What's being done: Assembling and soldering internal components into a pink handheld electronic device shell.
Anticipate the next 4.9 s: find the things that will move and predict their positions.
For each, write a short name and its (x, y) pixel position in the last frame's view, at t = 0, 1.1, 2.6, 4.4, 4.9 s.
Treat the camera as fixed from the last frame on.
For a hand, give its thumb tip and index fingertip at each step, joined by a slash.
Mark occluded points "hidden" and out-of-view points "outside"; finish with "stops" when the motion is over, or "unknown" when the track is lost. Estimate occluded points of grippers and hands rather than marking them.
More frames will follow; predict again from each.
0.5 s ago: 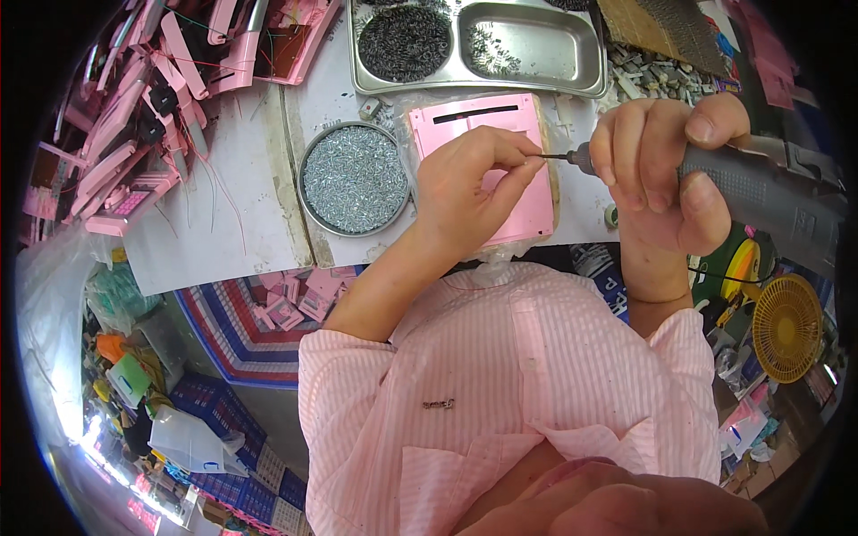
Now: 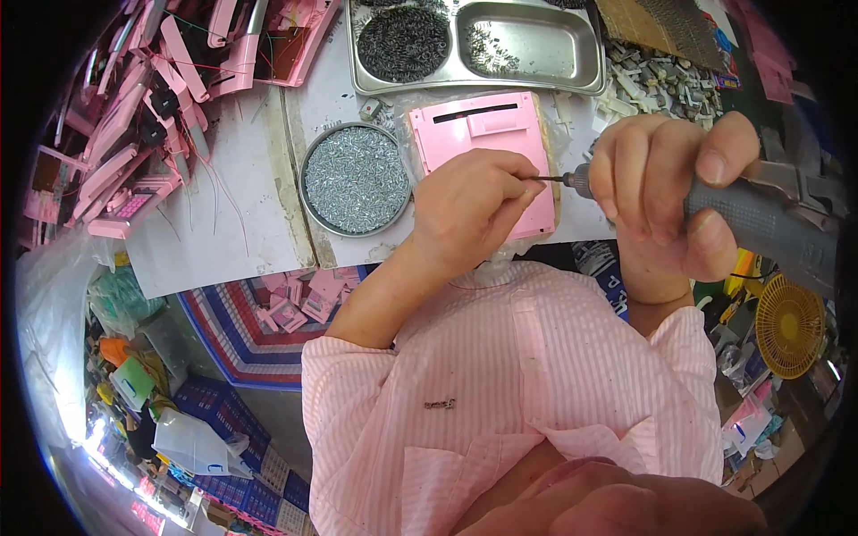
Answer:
gray electric screwdriver: (751, 221) (688, 83) (531, 112) (513, 132) (545, 236)
left hand: (532, 186)/(520, 188) (485, 157)/(483, 150) (407, 174)/(394, 175) (412, 193)/(403, 200) (447, 220)/(441, 201)
right hand: (710, 253)/(718, 167) (590, 77)/(582, 39) (445, 160)/(430, 114) (399, 182)/(414, 154) (443, 266)/(443, 216)

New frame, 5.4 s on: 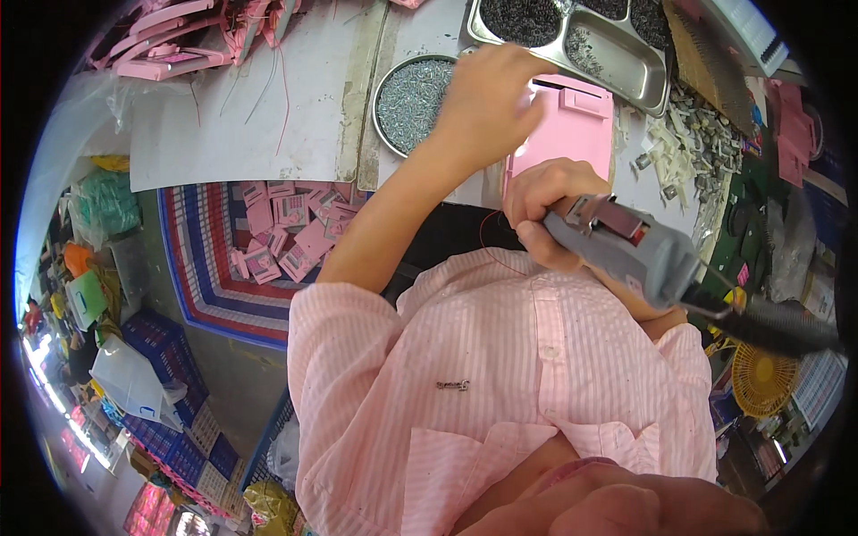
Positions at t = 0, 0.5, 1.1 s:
gray electric screwdriver: (617, 245) (776, 246) (752, 118)
pink electronic device shell: (563, 141) (254, 205) hidden
left hand: (534, 96)/(550, 72) (246, 229)/(229, 222) outside
right hand: (516, 220)/(538, 214) (782, 295)/(794, 247) (705, 142)/(726, 72)

